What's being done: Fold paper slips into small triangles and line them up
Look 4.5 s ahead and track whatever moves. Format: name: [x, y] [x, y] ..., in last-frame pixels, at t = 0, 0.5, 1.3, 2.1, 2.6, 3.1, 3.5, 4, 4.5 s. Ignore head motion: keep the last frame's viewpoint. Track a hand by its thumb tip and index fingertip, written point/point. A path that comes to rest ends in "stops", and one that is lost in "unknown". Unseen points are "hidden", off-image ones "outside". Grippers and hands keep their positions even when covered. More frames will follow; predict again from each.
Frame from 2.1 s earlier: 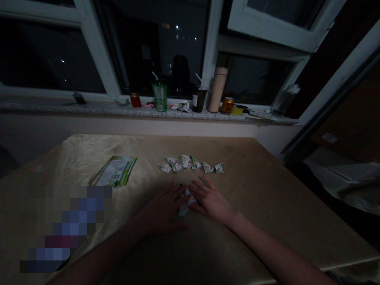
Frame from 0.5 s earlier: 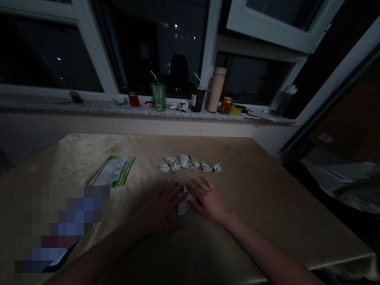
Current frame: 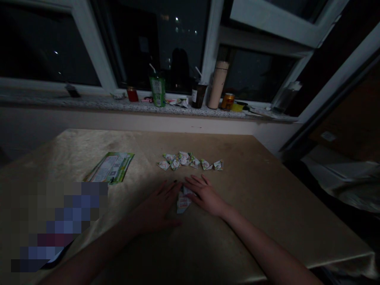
left hand: [181, 223]/[183, 187] [180, 224]/[187, 194] unknown
right hand: [188, 197]/[182, 184] [192, 199]/[185, 187] [200, 206]/[192, 190] [189, 202]/[182, 185] [187, 204]/[182, 186] [187, 214]/[184, 193] [199, 205]/[191, 198] [195, 206]/[194, 198] [194, 204]/[195, 199]

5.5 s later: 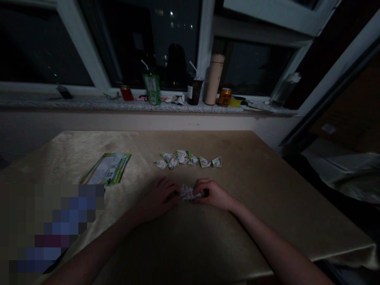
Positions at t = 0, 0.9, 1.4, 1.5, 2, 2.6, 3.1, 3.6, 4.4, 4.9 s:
left hand: [180, 198]/[181, 197] [180, 191]/[180, 191] [180, 190]/[182, 186] [180, 191]/[182, 188] [191, 222]/[186, 199] [195, 229]/[189, 198] [195, 230]/[189, 197] [193, 231]/[190, 196] [201, 236]/[198, 199] [205, 241]/[198, 197]
right hand: [193, 202]/[194, 198] [190, 189]/[194, 191] [187, 192]/[193, 190] [187, 191]/[192, 189] [186, 192]/[193, 190] [199, 185]/[204, 188] [199, 193]/[203, 191] [196, 197]/[204, 194] stops

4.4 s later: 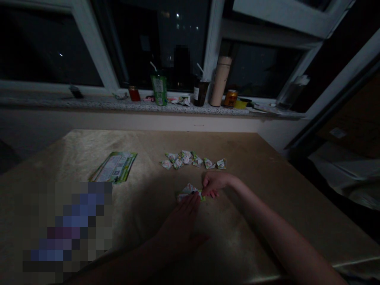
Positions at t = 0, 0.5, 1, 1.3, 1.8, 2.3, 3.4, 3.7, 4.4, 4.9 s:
left hand: [205, 236]/[202, 199] [209, 242]/[202, 198] [211, 244]/[201, 198] [206, 235]/[200, 197] [201, 230]/[199, 194] [197, 226]/[197, 195] [185, 235]/[187, 195] [187, 230]/[184, 197] [181, 231]/[181, 197] [183, 227]/[181, 195]
right hand: [200, 199]/[209, 196] [200, 200]/[209, 196] [196, 199]/[207, 196] [196, 200]/[207, 195] [198, 199]/[207, 194] [197, 200]/[206, 193] [192, 196]/[201, 195] [192, 198]/[200, 194] [187, 198]/[200, 193] [187, 197]/[199, 193]

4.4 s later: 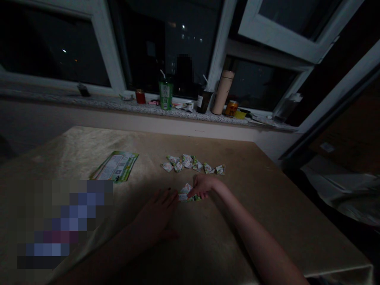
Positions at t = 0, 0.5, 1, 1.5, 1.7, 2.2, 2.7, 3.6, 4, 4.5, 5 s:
folded white and green paper slip: [188, 192] [188, 193] [188, 193] [190, 193] [190, 192] [191, 193] [190, 193] [190, 193] [193, 193] stops
left hand: [179, 234]/[181, 200] [181, 230]/[180, 198] [176, 234]/[177, 200] [184, 211]/[190, 192] [185, 212]/[190, 194] [184, 213]/[190, 194] [183, 202]/[189, 191] [182, 198]/[185, 193] [182, 196]/[185, 192] [183, 200]/[188, 197] [191, 199]/[192, 186]
right hand: [186, 202]/[198, 197] [186, 201]/[198, 198] [184, 201]/[198, 198] [185, 200]/[198, 197] [188, 196]/[199, 197] [196, 196]/[193, 188] [197, 195]/[192, 189] [197, 195]/[202, 196] [200, 191]/[208, 195] [201, 182]/[206, 189] [198, 183]/[204, 193]

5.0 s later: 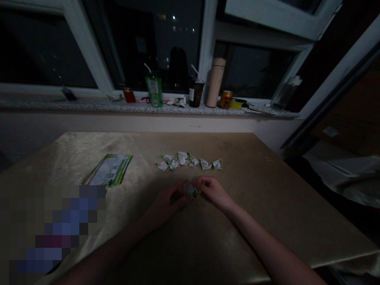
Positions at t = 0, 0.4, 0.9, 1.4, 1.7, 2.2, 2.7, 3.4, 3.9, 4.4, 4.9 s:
folded white and green paper slip: [191, 190] [187, 189] [182, 192] [181, 196] [181, 196] [190, 190] stops
left hand: [187, 198]/[188, 184] [182, 191]/[188, 186] [178, 186]/[182, 184] [180, 190]/[180, 192] [175, 195]/[175, 191] [189, 219]/[192, 193] [193, 228]/[195, 198] unknown
right hand: [193, 182]/[200, 190] [192, 181]/[192, 192] [187, 191]/[183, 195] [185, 204]/[181, 195] [188, 208]/[183, 199] [194, 198]/[190, 191] [198, 195]/[198, 188] [200, 194]/[197, 192] [199, 195]/[194, 193] [198, 202]/[199, 187] [199, 204]/[198, 196]

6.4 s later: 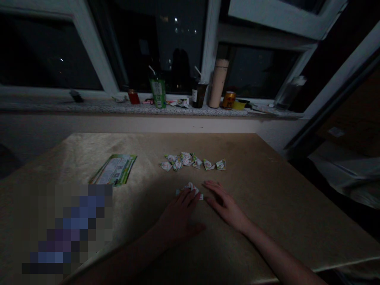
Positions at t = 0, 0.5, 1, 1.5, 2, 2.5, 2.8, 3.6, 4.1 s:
left hand: [203, 228]/[202, 197] [204, 232]/[203, 197] [205, 232]/[200, 197] [204, 231]/[200, 197] [203, 232]/[202, 198] [203, 232]/[202, 198] [201, 230]/[202, 198] [179, 191]/[178, 189] [178, 195]/[176, 192]
right hand: [207, 200]/[203, 186] [201, 213]/[198, 191] [197, 218]/[196, 190] [201, 211]/[197, 192] [203, 208]/[199, 195] [203, 207]/[199, 198] [213, 194]/[210, 194] [202, 209]/[196, 195] [201, 208]/[193, 191]

